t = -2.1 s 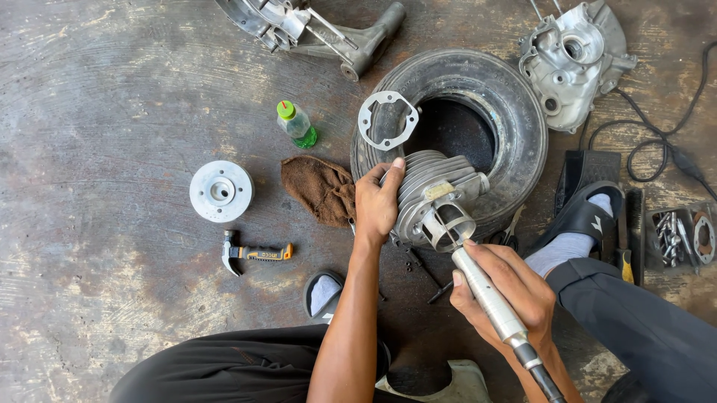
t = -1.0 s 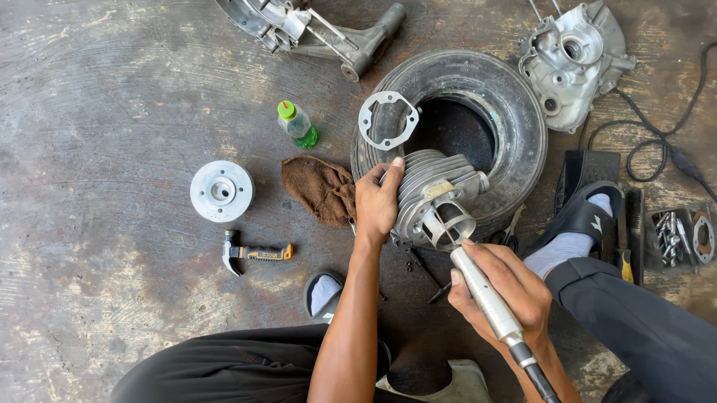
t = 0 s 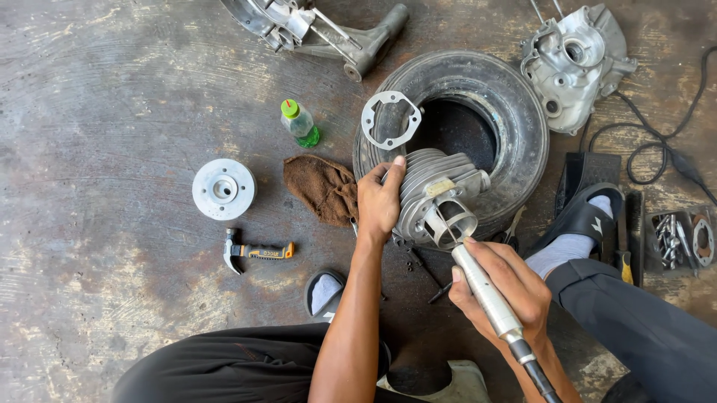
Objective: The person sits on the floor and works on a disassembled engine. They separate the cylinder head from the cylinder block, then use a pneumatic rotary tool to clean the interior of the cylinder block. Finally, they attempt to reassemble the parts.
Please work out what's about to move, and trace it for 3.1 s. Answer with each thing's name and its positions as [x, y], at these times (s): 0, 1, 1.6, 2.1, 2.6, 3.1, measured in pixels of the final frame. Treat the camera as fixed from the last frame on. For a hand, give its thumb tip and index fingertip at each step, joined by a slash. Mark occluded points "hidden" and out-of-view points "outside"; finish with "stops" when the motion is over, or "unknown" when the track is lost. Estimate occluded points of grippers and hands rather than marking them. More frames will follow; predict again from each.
finned metal cylinder block: [437, 195] [437, 195] [437, 196] [433, 201] [425, 209] [425, 213]
silver rotary grinder tool: [487, 293] [483, 293] [497, 304] [526, 309] [516, 320] [503, 314]
left hand: [398, 161]/[405, 173] [400, 162]/[405, 172] [401, 162]/[405, 172] [398, 167]/[405, 176] [386, 175]/[397, 186] [387, 178]/[400, 180]
right hand: [453, 274]/[467, 241] [452, 274]/[466, 243] [461, 276]/[478, 250] [481, 282]/[502, 252] [470, 296]/[488, 263] [459, 298]/[474, 262]

